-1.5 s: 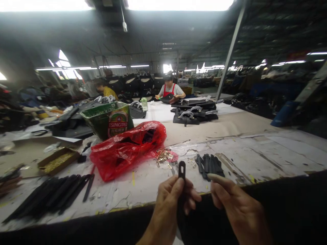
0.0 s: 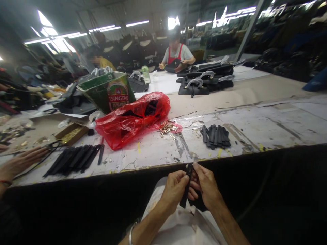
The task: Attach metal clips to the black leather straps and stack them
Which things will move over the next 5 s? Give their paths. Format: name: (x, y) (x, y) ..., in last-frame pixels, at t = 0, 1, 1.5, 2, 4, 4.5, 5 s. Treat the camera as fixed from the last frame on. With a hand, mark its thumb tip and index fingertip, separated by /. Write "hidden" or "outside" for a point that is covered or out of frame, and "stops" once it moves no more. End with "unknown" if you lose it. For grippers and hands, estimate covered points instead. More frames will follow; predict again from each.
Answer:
black leather strap: (186, 185) (146, 161) hidden hidden hidden hidden hidden
black leather strap: hidden hidden hidden hidden hidden (205, 128) (195, 153)
left hand: (194, 174)/(193, 179) (147, 159)/(147, 154) unknown

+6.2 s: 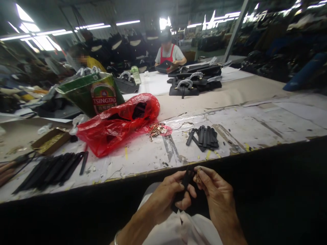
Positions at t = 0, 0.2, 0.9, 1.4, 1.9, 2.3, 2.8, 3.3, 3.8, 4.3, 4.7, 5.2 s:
black leather strap: (182, 187) (180, 185) (174, 182) (170, 181) (184, 180) (185, 181) stops
gold metal clip: (197, 177) (195, 178) (193, 176) (191, 176) (189, 180) hidden hidden hidden hidden hidden hidden hidden
left hand: (189, 187)/(196, 179) (182, 172)/(190, 172) (171, 168)/(183, 172) (174, 168)/(178, 167) (186, 177)/(186, 175) (184, 182)/(187, 176) (181, 182)/(186, 176) (187, 182)/(187, 175) (186, 178)/(190, 177) (186, 177)/(187, 182) (188, 179)/(188, 185) (187, 177)/(187, 187)
right hand: (199, 171)/(197, 170) (195, 171)/(194, 169) (193, 172)/(193, 169) (191, 172)/(191, 169) (191, 173)/(190, 171) (191, 174)/(190, 172) (192, 174)/(190, 172) (190, 176)/(189, 174) (189, 176)/(187, 176) (188, 176)/(186, 176) (188, 176)/(187, 176) (187, 175)/(187, 179)

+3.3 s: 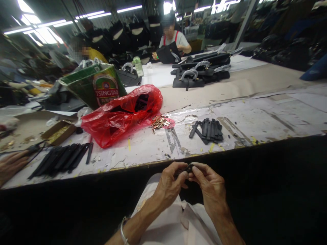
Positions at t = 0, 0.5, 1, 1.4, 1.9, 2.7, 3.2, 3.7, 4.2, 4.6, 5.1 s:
black leather strap: (187, 171) (186, 174) (185, 174) (186, 174) (187, 173) (186, 175) (185, 174) (179, 183) (183, 177) (181, 184) (184, 179)
left hand: (189, 172)/(190, 166) (188, 169)/(192, 168) (188, 168)/(189, 173) (191, 169)/(190, 176) (189, 168)/(189, 178) (189, 168)/(188, 177) (188, 168)/(186, 175) (189, 169)/(188, 173) (190, 173)/(187, 176) (190, 180)/(189, 181) (190, 175)/(187, 181)
right hand: (192, 166)/(191, 165) (191, 167)/(189, 167) (190, 167)/(189, 167) (190, 167)/(190, 167) (190, 166)/(189, 170) (189, 167)/(189, 171) (192, 166)/(187, 169) (188, 169)/(186, 166) (189, 169)/(188, 170) (191, 168)/(192, 173) (190, 168)/(191, 172)

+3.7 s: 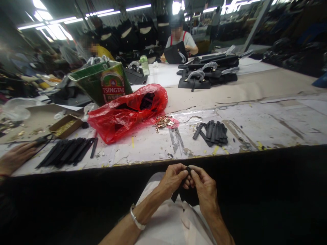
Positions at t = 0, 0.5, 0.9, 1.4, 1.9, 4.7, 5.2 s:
black leather strap: (181, 183) (186, 178) (184, 184) (187, 179) (190, 174) (85, 141) (86, 150)
left hand: (192, 170)/(190, 174) (194, 174)/(190, 176) (193, 181)/(192, 182) (193, 176)/(190, 182) (191, 173)/(190, 178) (90, 140)/(87, 140) (125, 129)/(127, 128)
right hand: (191, 170)/(189, 167) (192, 170)/(191, 171) (194, 169)/(195, 174) stops

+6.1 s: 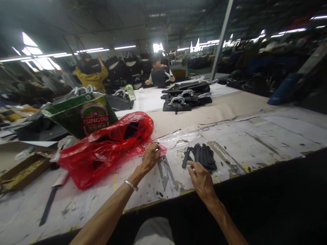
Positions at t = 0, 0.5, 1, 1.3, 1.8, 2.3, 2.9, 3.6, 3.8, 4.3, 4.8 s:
black leather strap: (186, 158) (180, 160) (171, 189) (168, 197) (175, 204) (177, 224) (177, 224) (167, 220) (169, 224) (167, 220) (166, 218)
gold metal clip: hidden (165, 186) (163, 199) (174, 202) (179, 211) (188, 208) (187, 207) (186, 208) (186, 207) (189, 206) (188, 202)
left hand: (160, 150)/(160, 151) (168, 177)/(167, 180) (165, 187)/(168, 186) (171, 196)/(171, 200) (177, 203)/(179, 207) (179, 223)/(177, 203) (171, 208)/(178, 204) (167, 203)/(173, 202) (167, 199)/(176, 205) (159, 192)/(180, 198) (157, 192)/(179, 195)
right hand: (189, 168)/(185, 165) (181, 169)/(179, 171) (172, 214)/(170, 213) (180, 207)/(177, 202) (184, 206)/(184, 203) (190, 205)/(191, 201) (189, 204)/(190, 201) stops

